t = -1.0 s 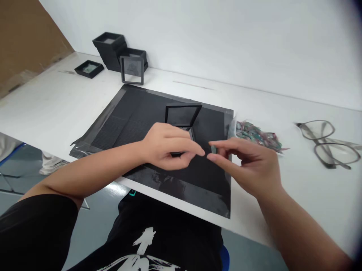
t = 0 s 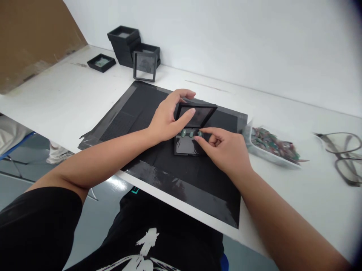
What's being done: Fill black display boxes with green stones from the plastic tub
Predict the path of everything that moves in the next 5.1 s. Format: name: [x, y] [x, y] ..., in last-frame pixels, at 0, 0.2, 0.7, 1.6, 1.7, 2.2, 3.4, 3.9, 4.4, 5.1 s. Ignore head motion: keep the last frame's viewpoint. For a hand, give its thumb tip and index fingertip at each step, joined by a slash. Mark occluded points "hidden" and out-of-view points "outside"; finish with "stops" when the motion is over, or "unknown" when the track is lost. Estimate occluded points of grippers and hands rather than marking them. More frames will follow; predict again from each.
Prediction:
clear plastic tub of stones: [273, 145] [273, 145] [273, 145] [273, 145] [273, 145] [273, 145] [273, 145] [273, 145] [273, 145] [263, 140]
left hand: [196, 110]/[195, 97] [198, 114]/[198, 102] [199, 111]/[198, 103] [197, 116]/[198, 104] [195, 117]/[198, 102] [192, 120]/[195, 97] [185, 131]/[189, 117] [183, 132]/[197, 110] [187, 125]/[195, 113] [203, 179]/[225, 191]
right hand: [197, 137]/[198, 133] [193, 140]/[194, 136] [195, 138]/[196, 134] [192, 139]/[192, 133] [192, 138]/[192, 133] [194, 136]/[193, 133] [194, 135]/[191, 130] [194, 135]/[191, 129] [193, 135]/[190, 130] [251, 138]/[261, 141]

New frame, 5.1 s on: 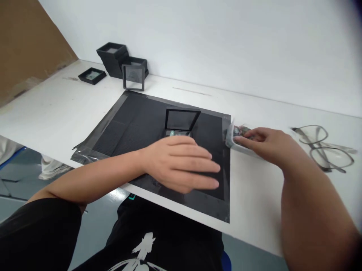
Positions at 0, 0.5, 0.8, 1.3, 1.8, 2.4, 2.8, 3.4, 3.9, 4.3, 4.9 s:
clear plastic tub of stones: [244, 138] [227, 157] [230, 157] stops
left hand: [191, 178]/[209, 187] [194, 173]/[206, 178] [195, 174]/[206, 176] [195, 173]/[205, 173] [195, 170]/[205, 171] stops
right hand: [234, 136]/[244, 139] [220, 164]/[217, 159] [234, 155]/[229, 143] [213, 157]/[208, 150] [227, 148]/[221, 144] [241, 146]/[230, 149] [215, 152]/[217, 152] [227, 146]/[225, 147] [238, 141]/[236, 143] [228, 148]/[229, 147] [222, 148]/[222, 148]

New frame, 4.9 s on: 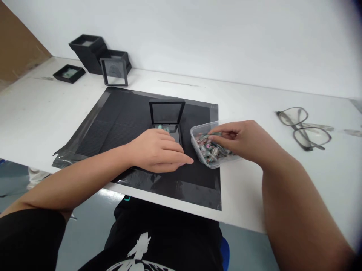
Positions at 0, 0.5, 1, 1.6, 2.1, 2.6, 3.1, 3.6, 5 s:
clear plastic tub of stones: [215, 145] [215, 145] [215, 145] [213, 146] [221, 142] [227, 136] stops
grey-green oval stone: [208, 136] [215, 130] [187, 154] [177, 154] [182, 158] [183, 155] [182, 157] [183, 152] [206, 138]
left hand: [182, 162]/[192, 161] [182, 156]/[192, 154] [188, 158]/[188, 148] [176, 148]/[183, 151] [181, 154]/[182, 155] [180, 157]/[182, 159] [182, 161]/[185, 156] [183, 157]/[187, 151] [172, 140]/[176, 145]
right hand: [210, 138]/[211, 139] [216, 135]/[214, 133] [190, 152]/[185, 154] [211, 136]/[214, 137] [217, 132]/[226, 134] [242, 110]/[238, 111] [180, 158]/[179, 153] [182, 154]/[178, 146] [200, 142]/[204, 135]

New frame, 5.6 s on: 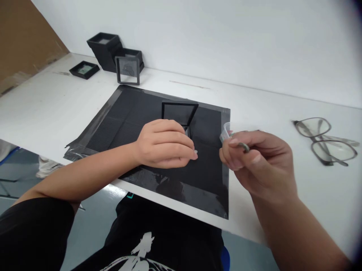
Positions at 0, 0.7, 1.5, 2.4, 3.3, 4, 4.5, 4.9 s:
grey-green oval stone: [244, 147] [252, 153] hidden hidden hidden hidden hidden hidden
pale translucent stone piece: hidden hidden [185, 124] hidden [192, 155] [196, 162] stops
left hand: [193, 155]/[195, 155] [192, 149]/[200, 148] [182, 131]/[181, 130] [181, 133]/[184, 133] [183, 157]/[182, 163] [189, 163]/[186, 170] [191, 160]/[189, 168] [191, 161]/[189, 169]
right hand: [240, 153]/[229, 146] [258, 153]/[240, 153] [185, 134]/[194, 138] [191, 133]/[189, 137] [186, 133]/[182, 132] [178, 136]/[181, 134] [182, 135]/[179, 134] [186, 133]/[178, 134]

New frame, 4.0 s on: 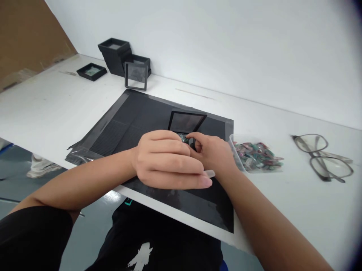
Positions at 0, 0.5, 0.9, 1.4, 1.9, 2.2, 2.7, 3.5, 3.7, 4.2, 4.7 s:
grey-green oval stone: hidden hidden hidden hidden hidden hidden [180, 141] [189, 138] [217, 140] [230, 136] [210, 127]
pale translucent stone piece: [209, 174] [210, 171] [211, 173] [200, 139] [194, 129] [193, 128] [191, 124] [192, 117] [182, 97] [164, 80] [185, 101]
left hand: [202, 174]/[198, 181] [204, 172]/[202, 180] [204, 173]/[202, 180] [189, 140]/[195, 145] [188, 130]/[192, 131] [188, 131]/[193, 131] [184, 127]/[191, 128] [185, 120]/[189, 121] [178, 104]/[181, 102] [161, 83]/[157, 78] [184, 105]/[180, 101]
right hand: [184, 144]/[186, 141] [189, 143]/[184, 141] [192, 142]/[184, 141] [190, 138]/[188, 136] [192, 136]/[188, 135] [188, 138]/[190, 137] [185, 141]/[184, 137] [190, 137]/[191, 135] [212, 140]/[212, 137] [222, 138]/[218, 133] [205, 124]/[205, 128]

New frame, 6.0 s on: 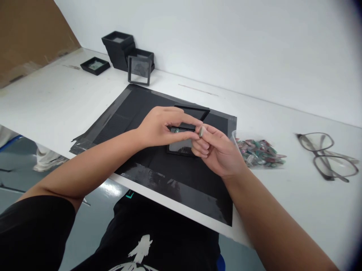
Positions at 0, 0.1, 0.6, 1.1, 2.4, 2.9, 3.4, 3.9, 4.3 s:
grey-green oval stone: [201, 132] [200, 133] [197, 130] [201, 135] [206, 140] [182, 156] [178, 156] [192, 161] [204, 145]
left hand: [197, 138]/[202, 126] [197, 142]/[202, 127] [194, 136]/[199, 125] [200, 142]/[201, 130] [208, 147]/[201, 143] [180, 168]/[165, 165] [179, 170]/[159, 162] [190, 167]/[178, 165] [200, 148]/[190, 154]
right hand: [200, 127]/[198, 133] [198, 128]/[195, 134] [199, 125]/[195, 132] [204, 130]/[203, 142] [201, 143]/[199, 146] [211, 162]/[195, 132] [173, 193]/[174, 147] [180, 168]/[185, 153] [192, 151]/[201, 132]

